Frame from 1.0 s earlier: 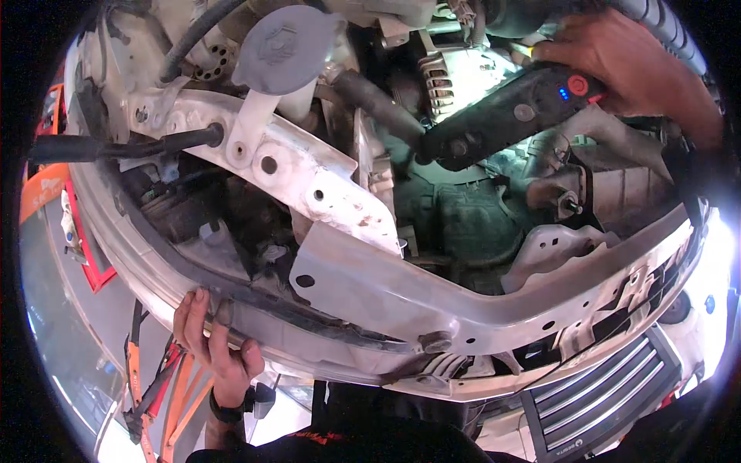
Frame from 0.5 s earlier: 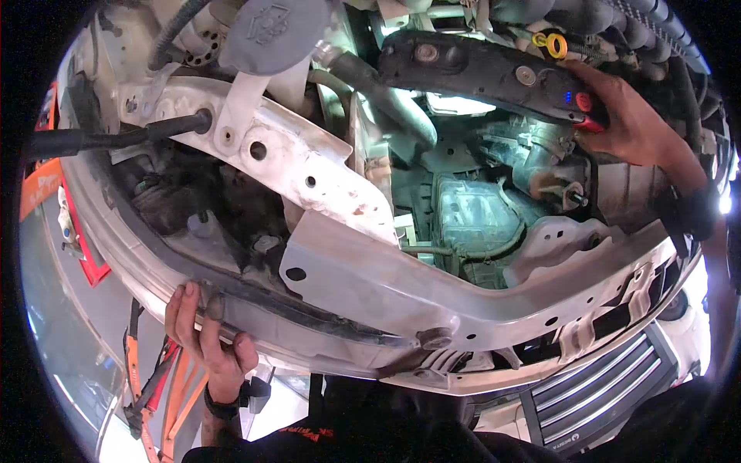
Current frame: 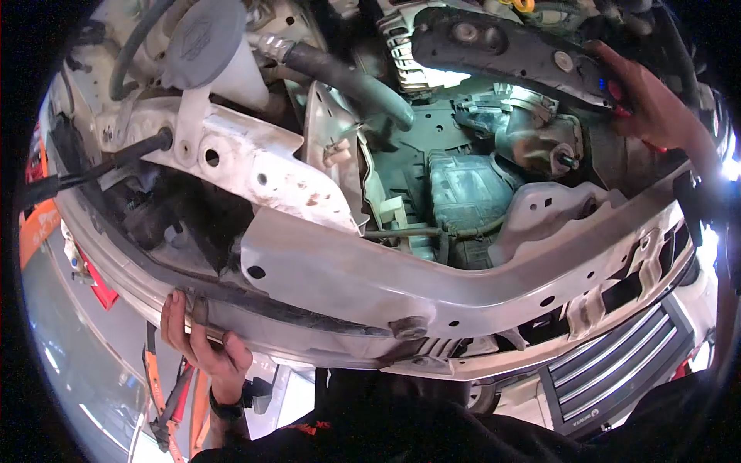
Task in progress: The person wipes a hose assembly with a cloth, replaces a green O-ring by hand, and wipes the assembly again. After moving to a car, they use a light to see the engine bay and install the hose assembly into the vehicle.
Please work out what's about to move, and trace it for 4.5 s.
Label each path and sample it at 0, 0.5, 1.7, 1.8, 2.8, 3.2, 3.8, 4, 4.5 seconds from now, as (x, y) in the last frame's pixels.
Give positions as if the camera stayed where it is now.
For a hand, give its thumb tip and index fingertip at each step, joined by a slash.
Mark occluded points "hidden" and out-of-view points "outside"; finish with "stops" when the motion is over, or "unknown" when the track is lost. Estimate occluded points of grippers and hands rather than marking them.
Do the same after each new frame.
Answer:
black and red work light: (530, 60) (543, 72) (562, 91) stops
right hand: (627, 126)/(594, 54) (631, 131)/(600, 55) (635, 277)/(648, 263) (626, 270)/(640, 255) unknown

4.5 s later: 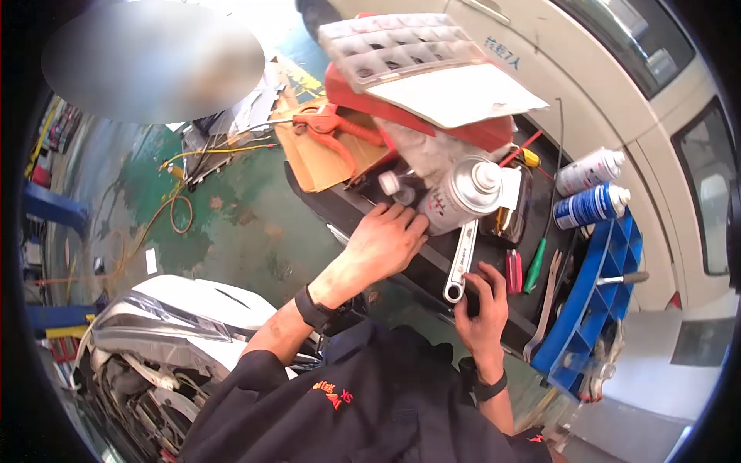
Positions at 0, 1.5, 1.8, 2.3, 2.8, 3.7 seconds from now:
left hand: (422, 237)/(416, 227) outside outside outside outside (340, 445)/(336, 443)
right hand: (466, 296)/(470, 275) outside outside stops

